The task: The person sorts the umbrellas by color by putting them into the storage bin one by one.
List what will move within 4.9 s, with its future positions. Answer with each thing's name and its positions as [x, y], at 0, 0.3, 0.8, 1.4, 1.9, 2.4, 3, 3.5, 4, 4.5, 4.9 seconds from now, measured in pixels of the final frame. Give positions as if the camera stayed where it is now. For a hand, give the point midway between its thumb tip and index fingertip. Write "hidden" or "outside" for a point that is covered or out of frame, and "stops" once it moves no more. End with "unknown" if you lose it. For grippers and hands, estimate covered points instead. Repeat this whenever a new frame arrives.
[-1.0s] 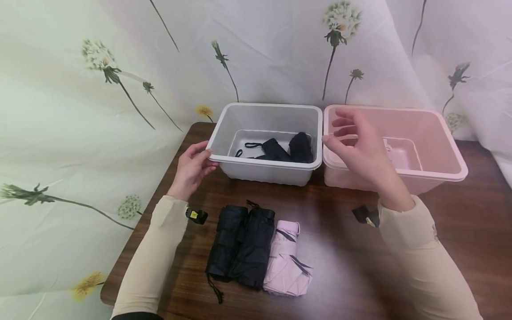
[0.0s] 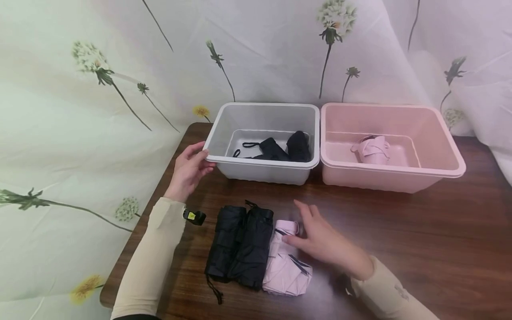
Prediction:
pink folded umbrella: [285, 260] [285, 260] [283, 258] [285, 253] [293, 246] [296, 246] [300, 245] [303, 231] [319, 208] [341, 181] [359, 157]
right hand: [278, 216] [274, 230] [266, 244] [272, 240] [277, 234] [280, 236] [281, 235] [286, 223] [305, 196] [329, 168] [347, 143]

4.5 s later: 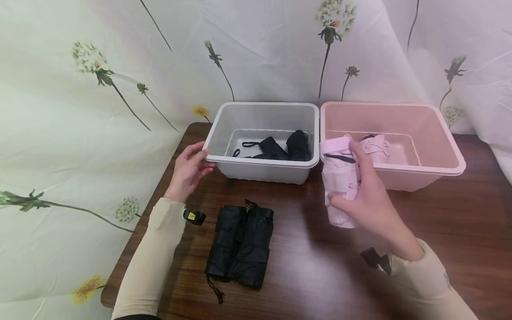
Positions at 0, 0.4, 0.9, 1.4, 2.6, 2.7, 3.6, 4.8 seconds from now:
pink folded umbrella: [341, 182] [359, 158] [362, 138] [360, 129] [339, 150] stops
black folded umbrella: [253, 247] [253, 247] [253, 247] [253, 247] [253, 247] [253, 247] [252, 248] [273, 239]
right hand: [329, 168] [347, 144] [352, 125] [354, 114] [323, 134] [309, 147] [240, 222] [254, 228]

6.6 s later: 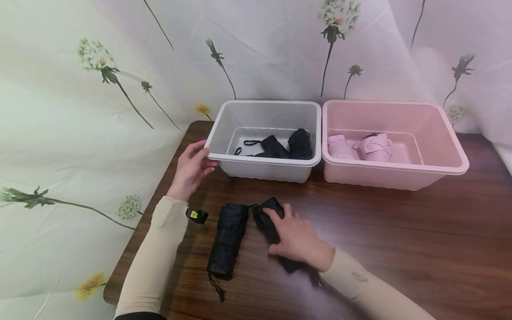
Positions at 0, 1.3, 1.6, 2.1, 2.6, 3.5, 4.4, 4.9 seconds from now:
black folded umbrella: [279, 235] [299, 180] [304, 167] [299, 144] [280, 131] [259, 142] stops
right hand: [256, 228] [285, 175] [291, 163] [287, 141] [267, 131] [252, 123] [229, 158] [224, 226]

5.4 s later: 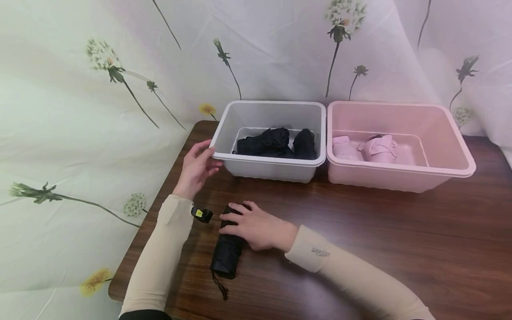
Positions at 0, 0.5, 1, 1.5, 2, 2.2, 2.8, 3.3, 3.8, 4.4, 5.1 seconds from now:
black folded umbrella: [230, 241] [229, 241] [233, 245] [234, 246] [240, 241] [244, 237] [252, 216] [254, 189] [267, 155] [300, 112] [301, 114]
right hand: [224, 235] [219, 235] [225, 236] [226, 236] [232, 232] [236, 227] [247, 206] [251, 180] [265, 152] [285, 126] [288, 121]

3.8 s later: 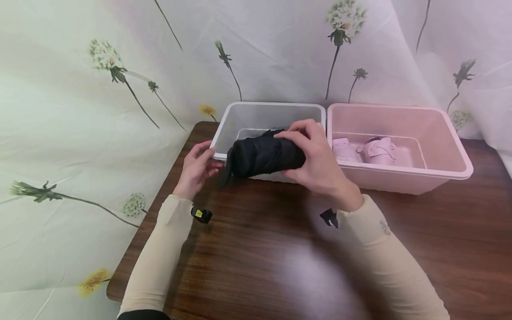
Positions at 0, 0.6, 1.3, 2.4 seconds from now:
black folded umbrella: [268, 156] [301, 113] [301, 116] [295, 141]
right hand: [266, 153] [286, 127] [289, 123] [319, 130]

